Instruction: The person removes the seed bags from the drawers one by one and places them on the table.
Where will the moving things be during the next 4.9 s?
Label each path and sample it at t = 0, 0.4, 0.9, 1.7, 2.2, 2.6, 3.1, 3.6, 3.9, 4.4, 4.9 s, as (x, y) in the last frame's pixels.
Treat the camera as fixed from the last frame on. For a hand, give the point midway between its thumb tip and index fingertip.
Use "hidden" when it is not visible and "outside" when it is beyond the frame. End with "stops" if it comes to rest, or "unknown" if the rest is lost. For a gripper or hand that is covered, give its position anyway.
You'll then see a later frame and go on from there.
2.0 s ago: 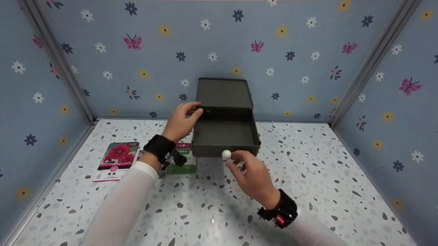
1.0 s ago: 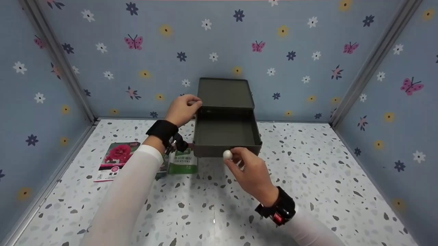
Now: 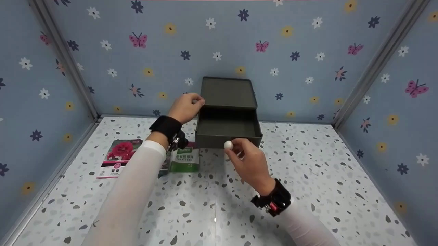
dark green drawer with white knob: (229, 131) (228, 128) (228, 122) (228, 117) stops
right hand: (224, 144) (223, 137) (223, 128) (224, 118) (224, 116) (224, 115) (224, 116) (223, 127) (221, 129) (220, 129) (221, 133)

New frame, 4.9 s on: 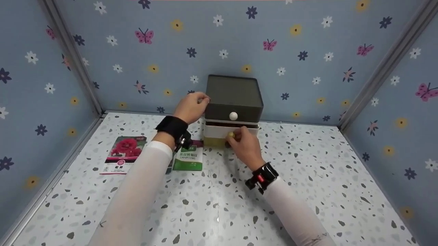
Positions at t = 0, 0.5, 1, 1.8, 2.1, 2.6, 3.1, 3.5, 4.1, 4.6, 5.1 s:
white drawer with yellow knob: (231, 131) (231, 135) (231, 139) (231, 143) stops
left hand: (205, 96) (204, 96) (204, 96) (205, 96) (205, 96) (205, 96) (204, 96) (205, 96) (206, 105) (214, 132) (213, 140)
right hand: (225, 132) (225, 139) (225, 148) (224, 160) (225, 163) (225, 166) (225, 166) (228, 164) (239, 139) (236, 135) (234, 134)

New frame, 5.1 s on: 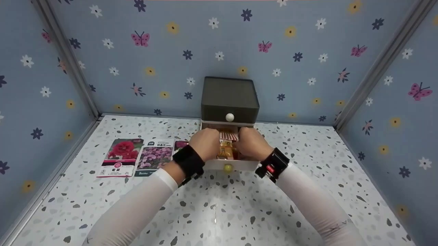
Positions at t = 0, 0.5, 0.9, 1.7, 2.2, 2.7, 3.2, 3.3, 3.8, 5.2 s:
yellow seed bag with striped awning: (226, 144) (227, 145) (227, 144) (226, 143) (227, 143) (231, 146) (237, 150) (238, 150) (249, 148) (281, 149)
left hand: (210, 141) (213, 145) (213, 144) (208, 137) (210, 139) (218, 145) (225, 149) (226, 149) (235, 149) (273, 158)
right hand: (231, 135) (231, 137) (232, 142) (230, 139) (232, 141) (238, 141) (245, 144) (247, 144) (256, 142) (286, 144)

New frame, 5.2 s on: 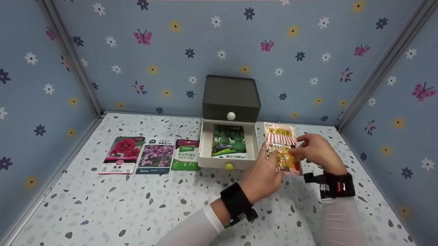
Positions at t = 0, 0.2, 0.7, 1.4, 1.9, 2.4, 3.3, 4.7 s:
yellow seed bag with striped awning: (282, 148) (283, 149) (281, 155) (275, 160) (270, 160) (269, 159) (269, 159) (268, 155)
left hand: (274, 158) (275, 158) (274, 165) (271, 170) (264, 167) (263, 166) (264, 167) (267, 147)
right hand: (287, 143) (289, 144) (287, 150) (279, 155) (273, 156) (270, 157) (275, 155) (270, 138)

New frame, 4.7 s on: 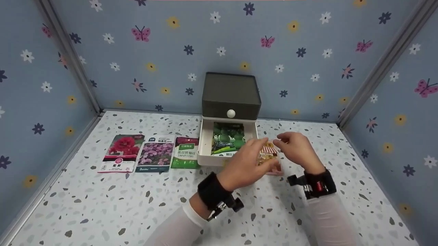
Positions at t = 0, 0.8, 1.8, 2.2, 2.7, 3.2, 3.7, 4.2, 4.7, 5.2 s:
dark green vegetable seed bag: (229, 139) (229, 139) (229, 139) (229, 139) (229, 139) (229, 139) (231, 139) (232, 140) (234, 141) (239, 143)
left hand: (267, 145) (218, 127) (216, 143) (216, 148) (217, 149) (217, 149) (213, 145) (215, 142) (218, 143) (222, 147)
right hand: (270, 136) (247, 130) (235, 143) (239, 149) (239, 150) (239, 147) (237, 137) (240, 134) (243, 136) (248, 139)

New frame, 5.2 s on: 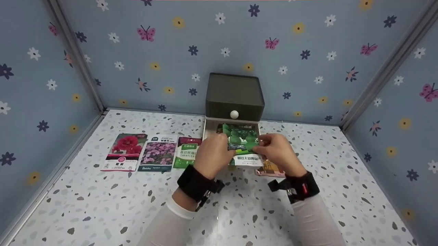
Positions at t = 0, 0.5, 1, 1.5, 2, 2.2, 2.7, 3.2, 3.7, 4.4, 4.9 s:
dark green vegetable seed bag: (242, 144) (251, 145) (266, 145) (284, 148) (296, 148) (298, 150) (297, 153) (295, 157) (296, 159) stops
left hand: (225, 147) (234, 149) (249, 148) (268, 152) (280, 156) (283, 159) (280, 164) (280, 166) (285, 170) (286, 174) (286, 176)
right hand: (250, 140) (259, 142) (273, 142) (292, 145) (304, 145) (305, 147) (305, 150) (305, 154) (305, 155) stops

